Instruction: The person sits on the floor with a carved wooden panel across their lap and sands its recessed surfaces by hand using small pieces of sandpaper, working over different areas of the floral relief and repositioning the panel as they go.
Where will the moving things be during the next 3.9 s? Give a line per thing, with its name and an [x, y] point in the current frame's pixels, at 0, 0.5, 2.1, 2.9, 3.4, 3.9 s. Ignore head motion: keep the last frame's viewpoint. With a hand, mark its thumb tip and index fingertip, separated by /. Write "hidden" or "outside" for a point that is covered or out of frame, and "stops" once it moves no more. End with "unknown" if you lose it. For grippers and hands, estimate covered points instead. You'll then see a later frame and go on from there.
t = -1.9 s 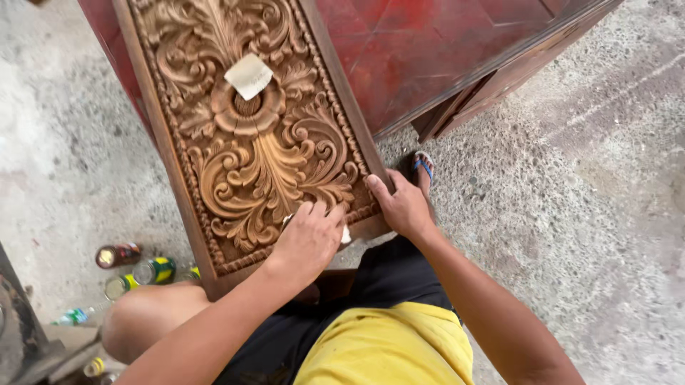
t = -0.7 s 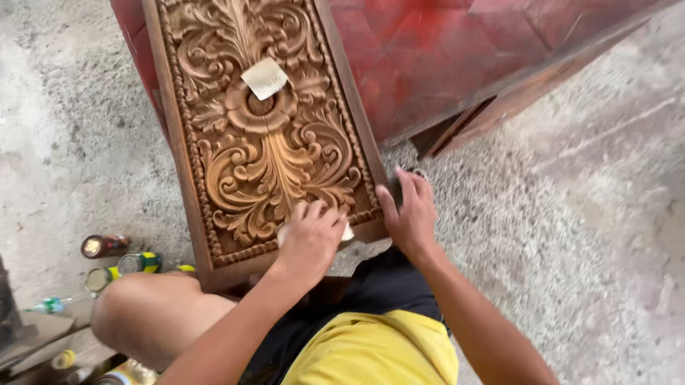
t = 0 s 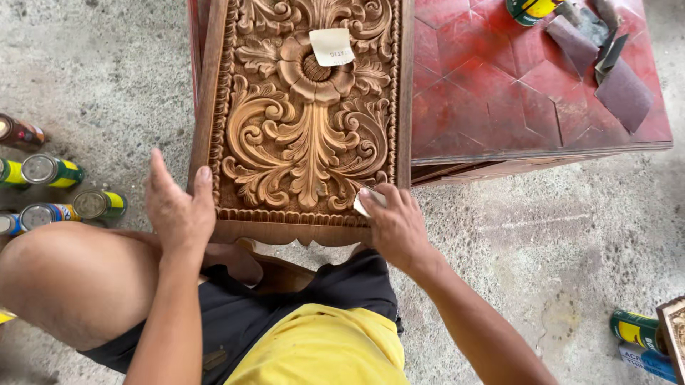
carved wooden panel: [316, 80] [315, 74] [315, 75] [315, 74] [316, 69] [317, 65]
oblong folded sandpaper piece: [366, 202] [372, 201] [381, 201] [358, 204] [361, 190] hidden
left hand: [205, 165]/[151, 141] [215, 167]/[178, 146] [215, 163]/[184, 149] [223, 149]/[193, 137] unknown
right hand: [383, 216]/[373, 190] [377, 209]/[360, 188] [395, 195]/[367, 188] [377, 196]/[356, 187] [372, 203]/[357, 191] [378, 197]/[363, 193]

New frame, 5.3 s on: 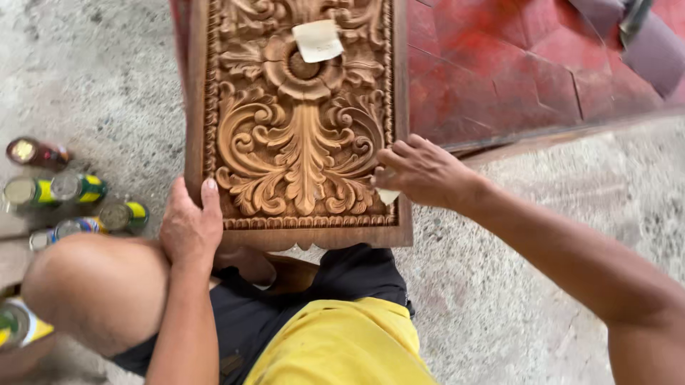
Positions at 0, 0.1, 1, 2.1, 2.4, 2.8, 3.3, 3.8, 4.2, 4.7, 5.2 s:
carved wooden panel: [304, 75] [304, 69] [305, 66] [301, 63] [295, 58] [297, 63] [309, 66] stops
oblong folded sandpaper piece: [386, 194] [384, 188] [374, 174] [315, 80] [290, 93] stops
small square sandpaper piece: [318, 41] [318, 41] [318, 41] [318, 41] [309, 35] [338, 158] [354, 193] [339, 195] [367, 190] [364, 193] [371, 187]
left hand: [211, 179]/[181, 170] [210, 175]/[177, 167] [212, 176]/[182, 168] [246, 193]/[203, 166] [241, 207]/[202, 182] [279, 212]/[287, 190] [346, 195]/[360, 191] [328, 192]/[336, 183] [366, 201]/[367, 190] [360, 194]/[371, 182] [364, 195]/[372, 183]
right hand: [397, 180]/[371, 182] [397, 172]/[366, 178] [380, 182]/[362, 164] [308, 94]/[304, 69] [292, 68]/[291, 25] [347, 136]/[336, 159] [406, 208]/[412, 198] [383, 205]/[403, 194] stops

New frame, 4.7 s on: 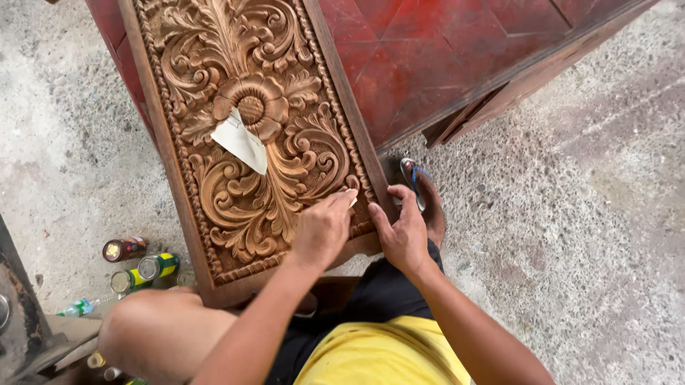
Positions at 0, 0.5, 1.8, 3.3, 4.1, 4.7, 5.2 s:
small square sandpaper piece: [352, 200] [357, 192] [347, 206] [359, 206] [363, 194] [379, 214] [416, 191]
left hand: [347, 203]/[353, 187] [351, 202]/[355, 187] [337, 218]/[352, 205] [351, 220]/[352, 199] [362, 212]/[356, 202] [381, 222]/[369, 194] [240, 241]/[213, 241]
right hand: [372, 206]/[391, 188] [373, 205]/[392, 187] [382, 206]/[404, 188] [377, 208]/[397, 189] [374, 207]/[395, 186] [380, 231]/[381, 199] [411, 192]/[413, 180]

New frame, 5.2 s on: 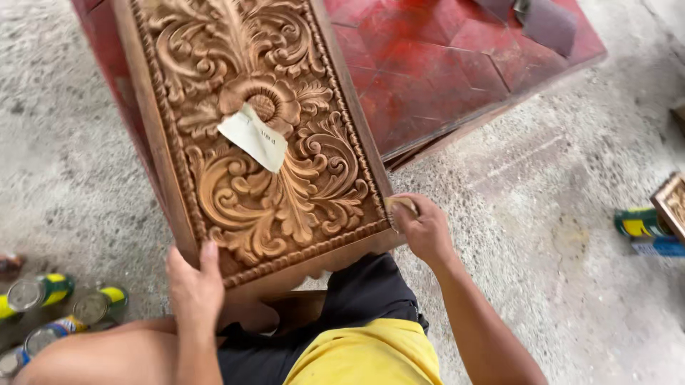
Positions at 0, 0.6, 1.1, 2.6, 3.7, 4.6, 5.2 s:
carved wooden panel: [260, 109] [276, 119] [273, 119] [272, 118] [270, 117] [258, 119] [260, 119]
small square sandpaper piece: [398, 204] [395, 183] [388, 180] [389, 176] [387, 175] [379, 175] [382, 168]
left hand: [213, 246]/[171, 246] [257, 265]/[221, 254] [254, 268]/[218, 252] [269, 269]/[212, 254] [268, 270]/[212, 251] [253, 273]/[199, 255] [257, 274]/[206, 251]
right hand: [396, 204]/[395, 195] [387, 182]/[401, 191] [392, 183]/[397, 179] [391, 176]/[396, 173] [388, 179]/[398, 177] [370, 180]/[373, 172] [374, 176]/[378, 169]

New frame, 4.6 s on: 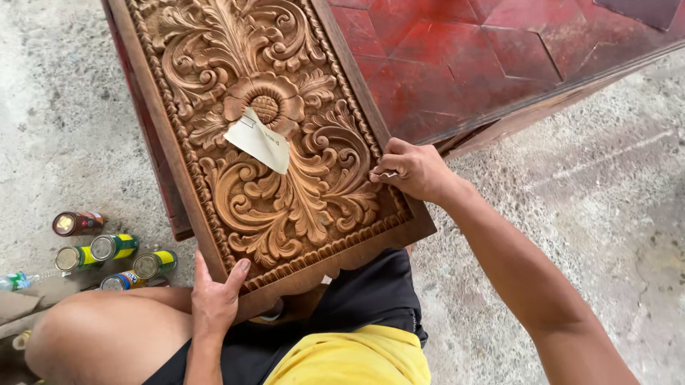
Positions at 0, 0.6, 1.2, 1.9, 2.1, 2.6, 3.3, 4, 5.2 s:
small square sandpaper piece: [386, 173] [390, 166] [391, 180] [409, 160] [407, 175] [416, 176] [398, 170] stops
left hand: [247, 264]/[203, 241] [252, 265]/[209, 238] [255, 263]/[210, 244] [267, 260]/[217, 239] stops
right hand: [375, 179]/[380, 170] [379, 175]/[387, 167] [383, 170]/[397, 167] [394, 166]/[406, 172] [397, 168]/[409, 170] [404, 172]/[422, 177] [393, 173]/[410, 171] [391, 176]/[405, 182] [395, 166]/[405, 165]

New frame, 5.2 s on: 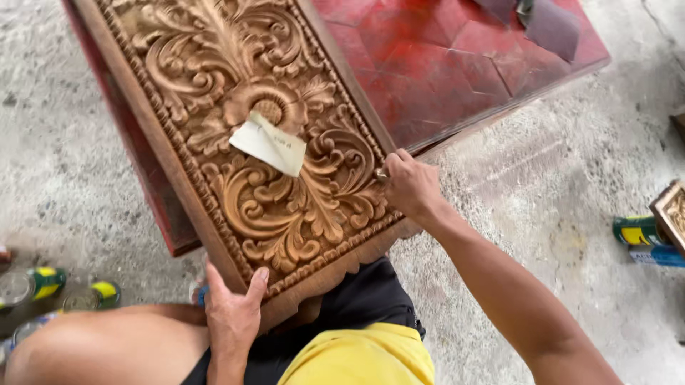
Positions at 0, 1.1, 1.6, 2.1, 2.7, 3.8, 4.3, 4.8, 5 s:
carved wooden panel: [267, 113] [256, 118] [257, 118] [255, 118] [253, 118] stops
small square sandpaper piece: [382, 173] [304, 252] [345, 221] [348, 223] [333, 221] [300, 202] [329, 239] [343, 209] [333, 212]
left hand: [264, 270]/[206, 253] [310, 255]/[307, 232] [334, 224]/[344, 210] [335, 222]/[346, 205] [325, 215]/[336, 205] [306, 215]/[307, 196] [340, 239]/[338, 239] [213, 236]/[149, 224] [218, 239]/[156, 225]
right hand: [384, 169]/[392, 168] [376, 221]/[381, 192] [360, 202]/[370, 173] [364, 196]/[374, 170] [362, 195]/[373, 168] [362, 198]/[373, 171] [344, 258]/[331, 243] [353, 223]/[339, 205] [338, 228]/[326, 210]

